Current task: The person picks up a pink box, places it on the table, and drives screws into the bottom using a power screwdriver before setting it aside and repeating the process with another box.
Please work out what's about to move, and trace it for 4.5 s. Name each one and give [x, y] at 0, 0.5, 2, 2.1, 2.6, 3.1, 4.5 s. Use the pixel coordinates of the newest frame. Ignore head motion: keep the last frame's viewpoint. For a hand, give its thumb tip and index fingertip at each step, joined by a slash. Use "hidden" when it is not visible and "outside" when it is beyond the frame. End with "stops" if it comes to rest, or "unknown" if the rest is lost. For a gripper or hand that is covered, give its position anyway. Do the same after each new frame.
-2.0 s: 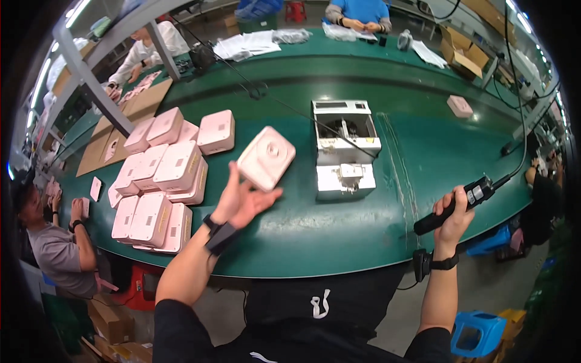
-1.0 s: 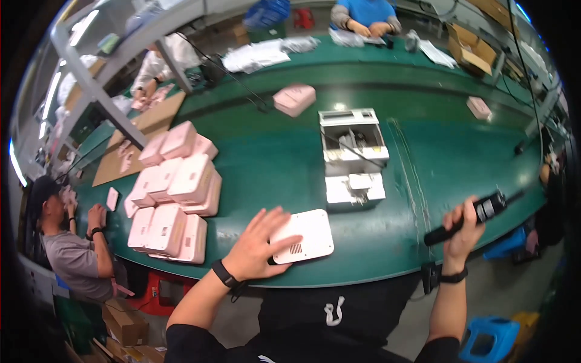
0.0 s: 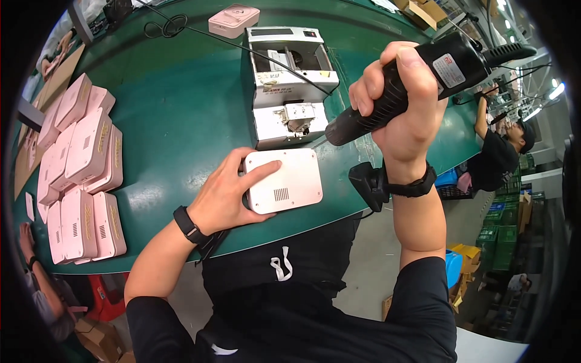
black power screwdriver: [407, 88] [435, 42] [388, 110] [387, 103] [381, 85] [360, 97] [367, 87]
pink plastic box: [282, 181] hidden [283, 182] [282, 182] [280, 181] [281, 183] [299, 177]
right hand: [406, 51]/[380, 58] [468, 22]/outside [386, 88]/[369, 92] [386, 75]/[368, 78] [382, 52]/[351, 55] [352, 75]/[331, 80] [394, 48]/[349, 53]

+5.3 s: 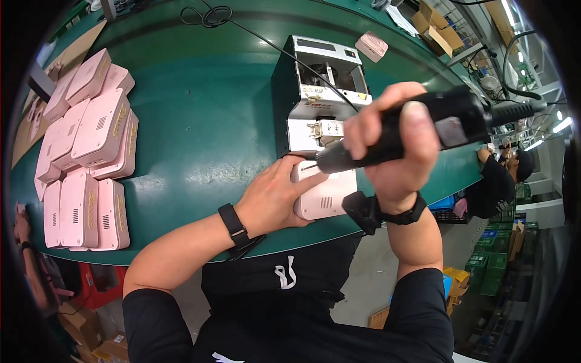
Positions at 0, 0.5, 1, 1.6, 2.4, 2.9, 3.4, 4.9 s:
black power screwdriver: [407, 130] [432, 138] [436, 205] [438, 197] [441, 192] [431, 186] [423, 120] [430, 185]
pink plastic box: [324, 189] [325, 191] [326, 191] [324, 190] [319, 189] [318, 188] hidden [259, 138]
left hand: [304, 217]/[326, 177] [304, 217]/[326, 178] [304, 214]/[327, 176] [303, 215]/[323, 175] [298, 216]/[314, 173] [297, 215]/[313, 174] unknown
right hand: [419, 104]/[385, 99] [465, 109]/[427, 104] [466, 205]/[430, 183] [459, 194]/[425, 170] [465, 181]/[439, 168] [452, 176]/[426, 167] [448, 95]/[413, 88] [432, 165]/[427, 165]

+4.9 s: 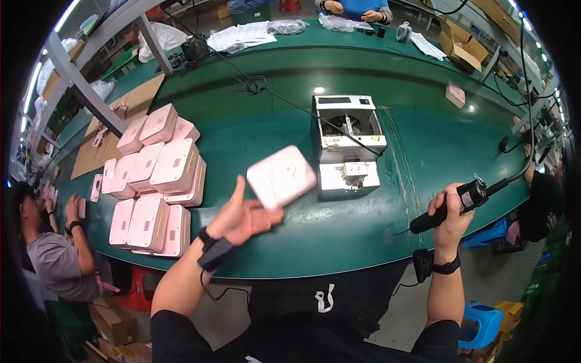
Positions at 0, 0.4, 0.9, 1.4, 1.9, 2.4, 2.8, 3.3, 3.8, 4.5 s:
black power screwdriver: [449, 207] [454, 214] [453, 215] [436, 152] [418, 150] [412, 157] [420, 149] [399, 147] [392, 154] [397, 151]
pink plastic box: [281, 177] [391, 90] stops
pink plastic box: [174, 165] [168, 167] [257, 197] [350, 222] [334, 218] [335, 218] [338, 219] [337, 219] [338, 219] [352, 218]
left hand: [253, 186]/[275, 193] [218, 157]/[194, 129] [253, 224]/[263, 193] [334, 256]/[351, 221] [315, 246]/[330, 208] [314, 246]/[330, 209] [318, 246]/[335, 209] [320, 245]/[337, 210] [321, 247]/[339, 209] [336, 245]/[355, 207]
right hand: [448, 186]/[446, 187] [457, 197]/[454, 194] [453, 200]/[453, 196] [423, 126]/[417, 126] [407, 131]/[401, 133] [406, 140]/[399, 145] [417, 121]/[404, 125] [396, 123]/[384, 127] [386, 136]/[377, 139] [399, 125]/[380, 127]

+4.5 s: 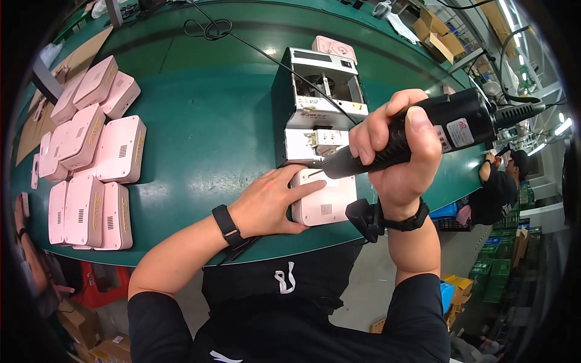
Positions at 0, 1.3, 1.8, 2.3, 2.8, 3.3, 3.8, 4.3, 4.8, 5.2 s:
black power screwdriver: [409, 134] [400, 138] [387, 139] [368, 133] [489, 166] [399, 98] [428, 179] [415, 192] [431, 136] [416, 172]
pink plastic box: [323, 197] hidden [324, 197] [324, 202] [310, 199] [298, 197] stops
right hand: [418, 107]/[390, 103] [403, 120]/[377, 112] [389, 127]/[368, 122] [369, 128]/[364, 128] [521, 168]/[483, 131] [391, 72]/[383, 78] [420, 164]/[407, 154] [409, 189]/[398, 177] [416, 114]/[405, 104] [425, 155]/[399, 143]

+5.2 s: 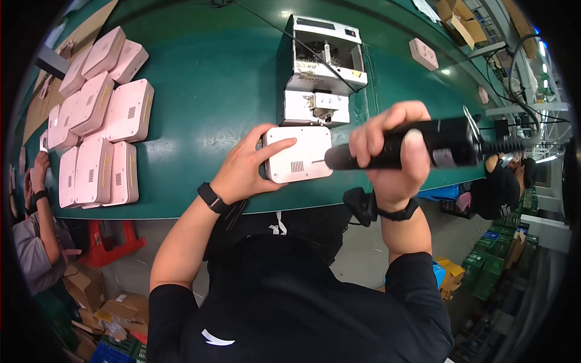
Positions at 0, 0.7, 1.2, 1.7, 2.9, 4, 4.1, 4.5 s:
black power screwdriver: [404, 147] [388, 180] [388, 166] [400, 104] [339, 190] [418, 176] [412, 177] [407, 170]
pink plastic box: [298, 154] [299, 154] [300, 154] [300, 154] [298, 153] [246, 133] [230, 97] [237, 10]
left hand: [281, 181]/[295, 141] [282, 181]/[297, 142] [283, 182]/[297, 142] [284, 181]/[297, 141] [286, 178]/[299, 143] [217, 129]/[242, 140] [205, 99]/[233, 115] [183, 118]/[149, 87]
right hand: [412, 132]/[391, 117] [385, 189]/[372, 156] [381, 171]/[371, 143] [400, 81]/[384, 76] [305, 211]/[317, 167] [430, 158]/[422, 156] [418, 156]/[413, 154] [417, 152]/[411, 151]

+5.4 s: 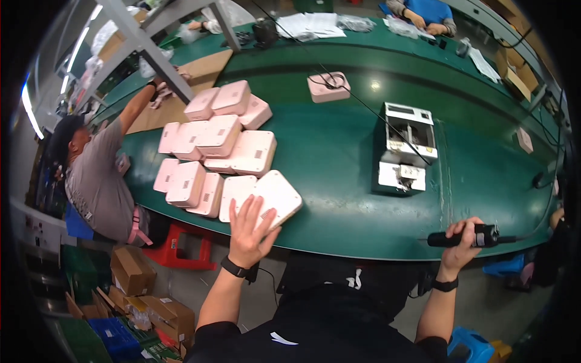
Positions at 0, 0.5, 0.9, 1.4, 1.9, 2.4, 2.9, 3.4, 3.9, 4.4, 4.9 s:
black power screwdriver: [464, 237] [470, 200] [448, 147] [452, 174] [450, 176] [451, 151] [441, 165] [444, 170] [447, 163] [431, 174] [427, 174]
pink plastic box: [274, 200] [377, 220] [379, 215] [379, 214] [379, 213] [388, 212] [388, 212] [388, 213] [397, 214] stops
left hand: [273, 228]/[273, 209] [361, 240]/[379, 210] [363, 235]/[380, 203] [364, 233]/[381, 201] [363, 232]/[381, 201] [374, 232]/[389, 201] [375, 232]/[390, 201] [375, 232]/[390, 201] [384, 235]/[401, 203] stops
right hand: [469, 222]/[467, 220] [462, 183]/[462, 180] [436, 129]/[435, 129] [445, 159]/[443, 158] [441, 164]/[441, 165] [443, 136]/[442, 135] [432, 152]/[430, 152] [436, 153]/[435, 154] [443, 145]/[438, 143] [424, 163]/[422, 154] [419, 167]/[418, 159]

